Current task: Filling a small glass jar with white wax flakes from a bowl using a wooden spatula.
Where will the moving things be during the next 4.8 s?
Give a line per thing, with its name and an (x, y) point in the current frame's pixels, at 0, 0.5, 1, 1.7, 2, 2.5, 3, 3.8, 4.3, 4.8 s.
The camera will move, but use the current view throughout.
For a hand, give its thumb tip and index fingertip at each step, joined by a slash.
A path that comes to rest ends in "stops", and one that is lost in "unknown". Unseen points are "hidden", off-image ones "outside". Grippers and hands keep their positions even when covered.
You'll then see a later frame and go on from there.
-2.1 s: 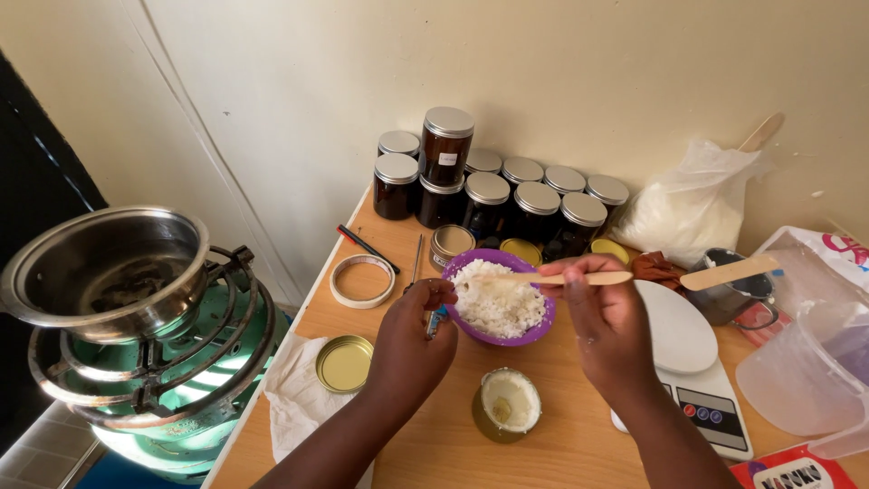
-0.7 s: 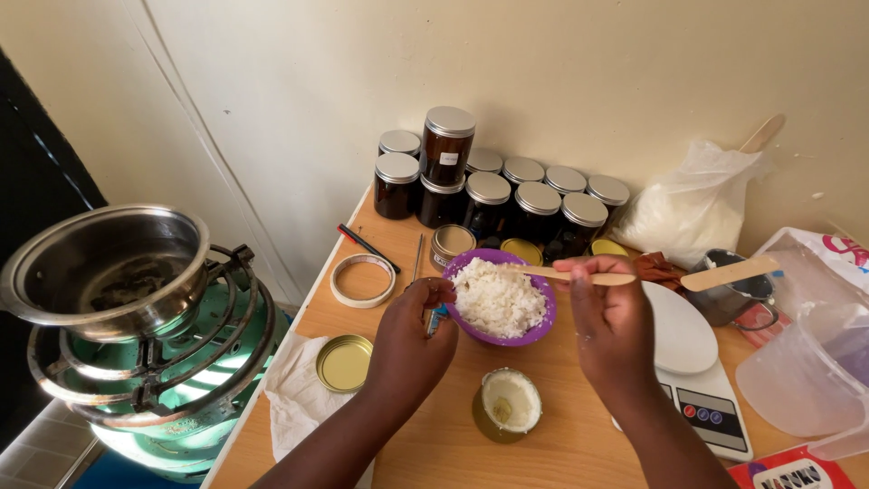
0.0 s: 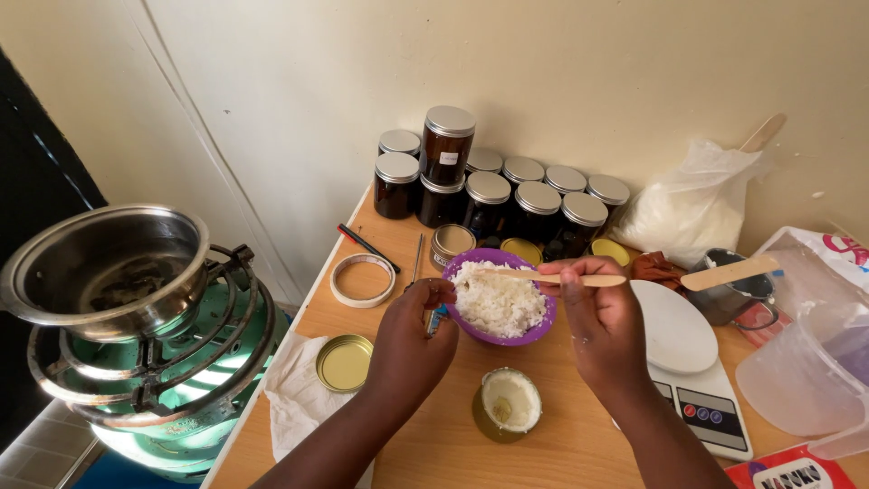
wooden spatula: (551, 277) (599, 284) (570, 277) (637, 277) (576, 331) (587, 345) (587, 350) (580, 360) (576, 353) (590, 359)
left hand: (444, 322)/(452, 288) (446, 322)/(453, 290) (444, 321)/(453, 293) (491, 448)/(496, 362) (514, 448)/(513, 367) (516, 446)/(518, 365) (512, 455)/(516, 373) (519, 455)/(518, 378) (509, 460)/(520, 379) (521, 460)/(526, 376)
right hand: (569, 274)/(567, 275) (602, 270)/(600, 282) (576, 277)/(577, 278) (705, 245)/(687, 255) (592, 286)/(589, 285) (624, 313)/(599, 312) (629, 313)/(603, 310) (639, 296)/(602, 293) (635, 279)/(581, 270) (666, 309)/(621, 329)

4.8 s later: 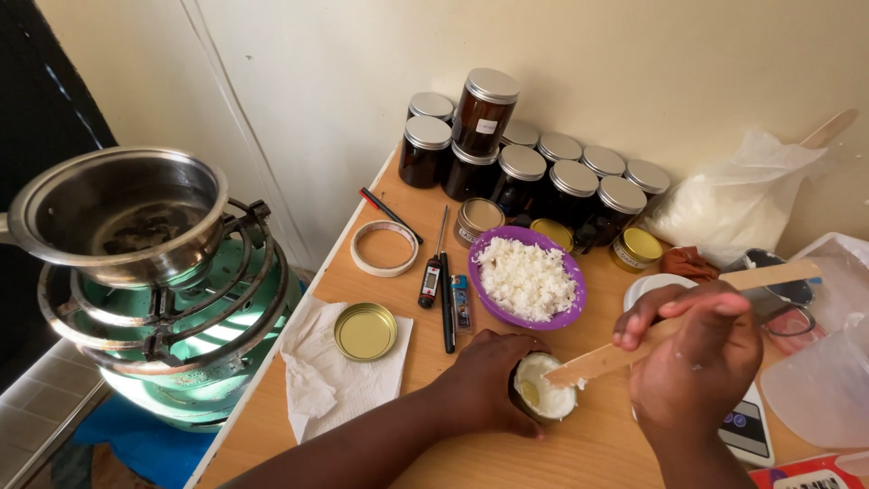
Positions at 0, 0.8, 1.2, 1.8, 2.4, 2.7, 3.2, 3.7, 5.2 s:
wooden spatula: (635, 348) (646, 346) (608, 370) (616, 346) (621, 339) (648, 349) (597, 370) (605, 345) (605, 356)
left hand: (539, 442)/(548, 358) (540, 435)/(551, 357) (541, 438)/(544, 358) (539, 437)/(543, 360) (544, 438)/(545, 355) (525, 433)/(540, 339) (537, 429)/(545, 359) (537, 433)/(545, 350) (538, 440)/(548, 366)
right hand: (737, 301)/(671, 319) (725, 302)/(680, 303) (662, 376)/(623, 362) (684, 315)/(634, 324) (733, 279)/(673, 296) (764, 310)/(695, 321) (629, 369)/(593, 367) (662, 316)/(621, 334) (669, 346)/(624, 361)

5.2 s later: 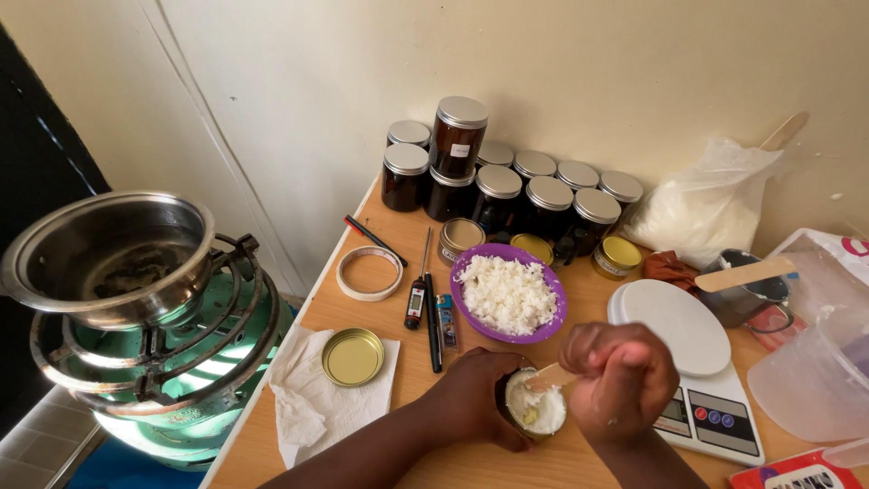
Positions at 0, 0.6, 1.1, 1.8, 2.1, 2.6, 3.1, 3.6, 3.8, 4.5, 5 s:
wooden spatula: (577, 365) (587, 353) (598, 360) (569, 388) (575, 373) (582, 354) (610, 352) (582, 377) (572, 379) (584, 351) (614, 361)
left hand: (527, 454)/(535, 378) (530, 458)/(535, 380) (521, 452)/(523, 366) (529, 462)/(535, 390) (526, 461)/(534, 382) (526, 459)/(536, 384) (513, 449)/(530, 357) (528, 456)/(533, 372) (527, 456)/(537, 380) (530, 457)/(543, 376) (518, 446)/(530, 360)
right hand: (633, 351)/(597, 369) (663, 292)/(624, 318) (688, 298)/(638, 329) (598, 379)/(574, 395) (616, 349)/(587, 375) (641, 293)/(610, 324) (705, 285)/(654, 319) (623, 372)/(586, 393) (601, 370)/(580, 391) (666, 276)/(628, 310) (691, 314)/(644, 343)

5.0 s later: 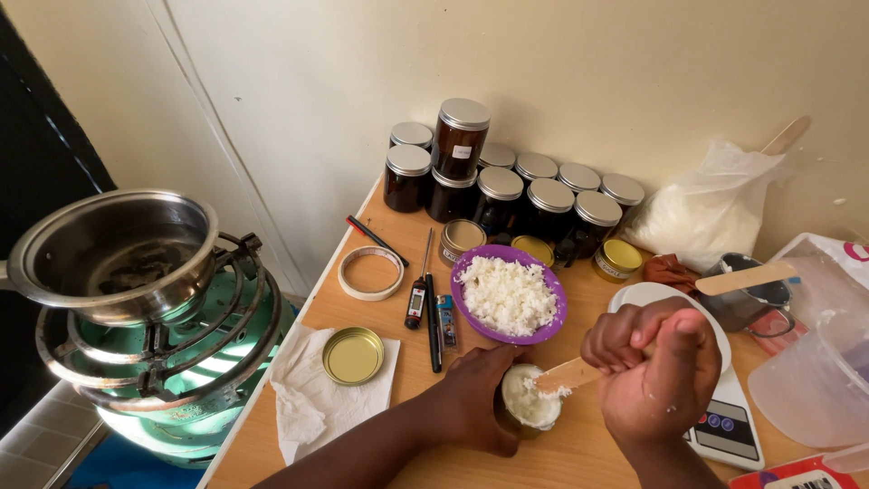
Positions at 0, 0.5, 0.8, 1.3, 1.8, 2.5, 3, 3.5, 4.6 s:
wooden spatula: (611, 363) (574, 385) (562, 378) (589, 349) (599, 354) (569, 388) (586, 358) (605, 355) (587, 364)
left hand: (515, 447)/(529, 362) (524, 452)/(530, 378) (522, 449)/(529, 379) (529, 454)/(532, 372) (525, 451)/(532, 367) (525, 442)/(532, 373) (525, 447)/(536, 372) (523, 452)/(537, 361) (527, 452)/(536, 381)
right hand: (687, 316)/(641, 345) (615, 402)/(579, 409) (604, 379)/(572, 396) (668, 292)/(625, 318) (686, 286)/(637, 319) (601, 419)/(576, 415) (651, 329)/(609, 353) (691, 298)/(641, 329) (658, 338)/(610, 362)

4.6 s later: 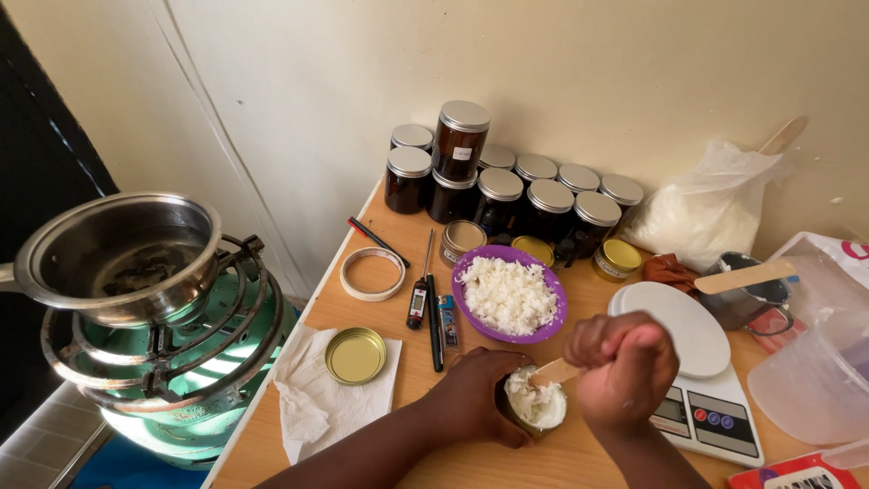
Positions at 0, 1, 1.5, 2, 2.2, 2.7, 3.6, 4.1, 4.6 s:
wooden spatula: (584, 360) (603, 368) (612, 361) (614, 354) (607, 362) (613, 359) (566, 370) (583, 345) (620, 320)
small glass jar: (532, 401) (533, 396) (532, 397) (532, 397) (533, 398) (534, 396) (533, 400) (534, 399) (542, 385)
left hand: (526, 448)/(535, 379) (527, 448)/(531, 358) (526, 447)/(538, 362) (524, 444)/(536, 359) (527, 445)/(534, 359) (527, 447)/(536, 361) (524, 447)/(536, 378) (526, 446)/(537, 372) (536, 432)/(542, 362)
right hand: (652, 333)/(607, 358) (683, 337)/(635, 366) (700, 349)/(643, 368) (698, 338)/(645, 356) (702, 328)/(641, 354) (696, 337)/(644, 358) (606, 377)/(579, 388) (646, 302)/(606, 327) (668, 263)/(644, 281)

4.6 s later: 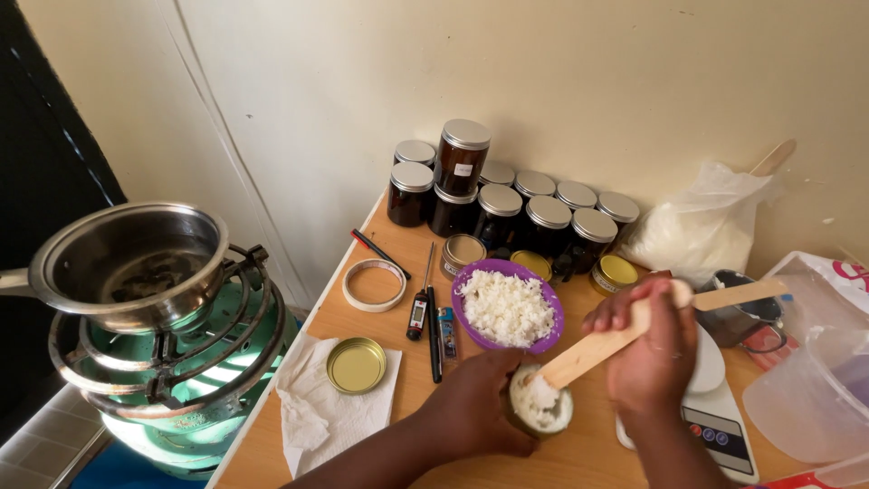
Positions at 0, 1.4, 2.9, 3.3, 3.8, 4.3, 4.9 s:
wooden spatula: (614, 338) (595, 302) (610, 290) (599, 299) (612, 300) (542, 319) (593, 296)
small glass jar: (538, 401) (522, 255) (522, 257) (526, 263) (524, 258) (505, 243) (512, 241)
left hand: (531, 448)/(538, 378) (495, 265)/(540, 247) (520, 276)/(538, 230) (512, 268)/(550, 244) (495, 265)/(544, 242) (488, 250)/(521, 218) (486, 254)/(531, 227)
right hand: (660, 283)/(637, 300) (606, 304)/(597, 306) (634, 298)/(624, 297) (604, 304)/(602, 306) (621, 296)/(614, 303) (541, 344)/(534, 340) (591, 305)/(590, 302)

